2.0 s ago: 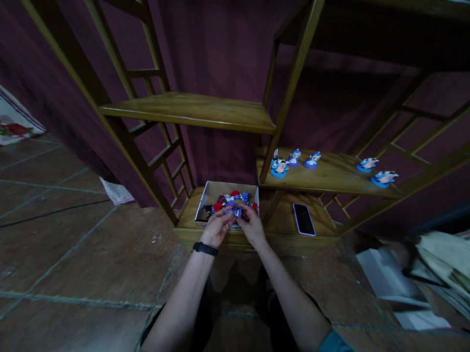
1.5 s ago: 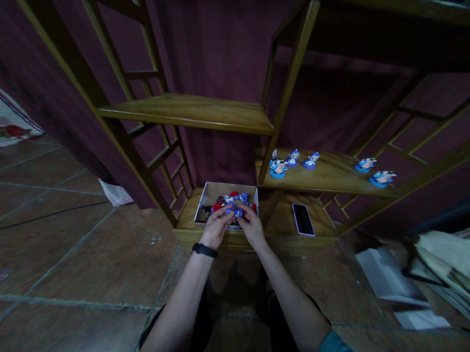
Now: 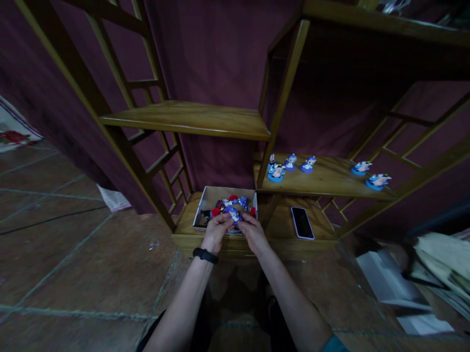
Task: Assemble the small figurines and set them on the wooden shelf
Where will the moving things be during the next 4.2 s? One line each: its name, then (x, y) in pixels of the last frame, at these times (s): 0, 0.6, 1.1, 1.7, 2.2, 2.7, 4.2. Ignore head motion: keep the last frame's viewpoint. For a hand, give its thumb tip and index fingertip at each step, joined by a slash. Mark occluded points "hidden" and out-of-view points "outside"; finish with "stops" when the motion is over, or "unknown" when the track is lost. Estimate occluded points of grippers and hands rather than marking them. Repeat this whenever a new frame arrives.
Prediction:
small purple and white figurine: (235, 217) (240, 218) (239, 217) (239, 219) (240, 223) (245, 225) (247, 221)
left hand: (236, 220)/(232, 215) (235, 220)/(234, 217) (237, 222)/(233, 218) (243, 227)/(240, 220) (241, 231)/(242, 225) (243, 236)/(246, 226) (241, 236)/(244, 225)
right hand: (238, 221)/(237, 213) (240, 219)/(238, 215) (240, 219)/(239, 216) (243, 222)/(243, 217) (243, 228)/(242, 221) (248, 230)/(246, 225) (247, 227)/(247, 223)

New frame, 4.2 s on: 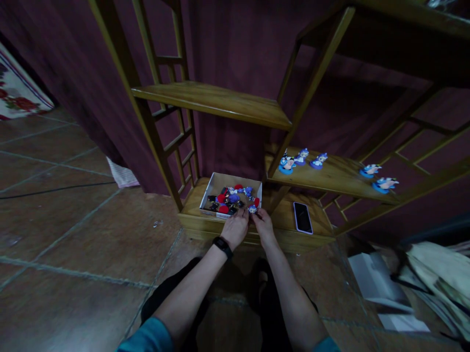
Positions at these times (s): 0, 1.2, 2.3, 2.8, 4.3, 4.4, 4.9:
small purple and white figurine: (253, 208) (247, 208) (243, 237) (247, 257) (245, 250) (245, 249) (248, 253)
left hand: (246, 221)/(249, 211) (252, 217)/(252, 211) (245, 250)/(245, 240) (249, 275)/(246, 256) (250, 266)/(243, 254) stops
right hand: (252, 214)/(252, 210) (251, 212)/(250, 209) (251, 245)/(246, 238) (258, 273)/(252, 258) (252, 265)/(248, 255) (257, 259)/(253, 250) (253, 259)/(252, 248)

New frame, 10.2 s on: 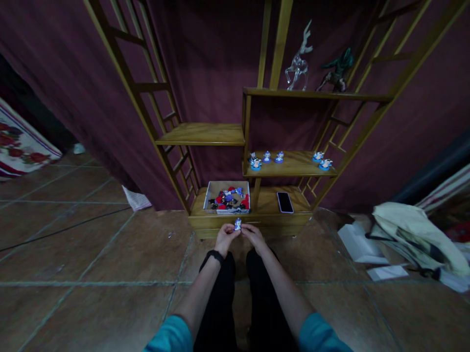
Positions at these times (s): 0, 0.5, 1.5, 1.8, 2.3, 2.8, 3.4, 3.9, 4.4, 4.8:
small purple and white figurine: (238, 225) (241, 228) (240, 226) (240, 226) (240, 227) (240, 228) (242, 227) (229, 214) (227, 208) (235, 207)
left hand: (240, 232)/(235, 230) (244, 235)/(238, 231) (244, 234)/(240, 227) (244, 233)/(238, 227) (243, 235)/(238, 229) (241, 239)/(240, 232) (240, 240)/(242, 231) (233, 219)/(227, 219) (232, 213)/(226, 212) (237, 213)/(234, 210)
right hand: (242, 229)/(240, 226) (241, 230)/(241, 228) (245, 227)/(244, 227) (244, 228)/(242, 228) (243, 229)/(241, 229) (242, 232)/(239, 231) (243, 231)/(242, 230) (236, 243)/(233, 242) (225, 260)/(220, 255) (253, 219)/(250, 217)

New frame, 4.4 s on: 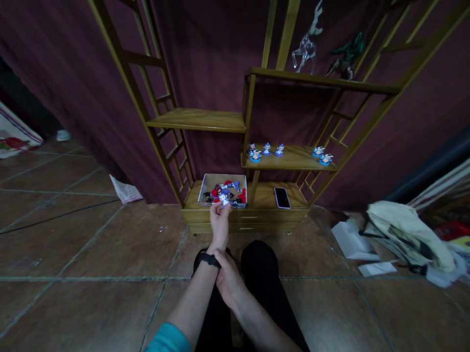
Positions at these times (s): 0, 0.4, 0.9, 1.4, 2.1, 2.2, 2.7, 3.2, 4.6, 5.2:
small purple and white figurine: (224, 199) (232, 199) (242, 199) stops
left hand: (229, 205)/(223, 204) (234, 205)/(230, 202) (243, 206)/(241, 200) (239, 206)/(235, 200) (239, 206)/(236, 202) (239, 206)/(235, 202) (239, 206)/(236, 202) (239, 207)/(235, 202) (241, 204)/(240, 198) (242, 203)/(239, 202)
right hand: (220, 253)/(215, 248) (250, 212)/(248, 210) (244, 201)/(244, 200) stops

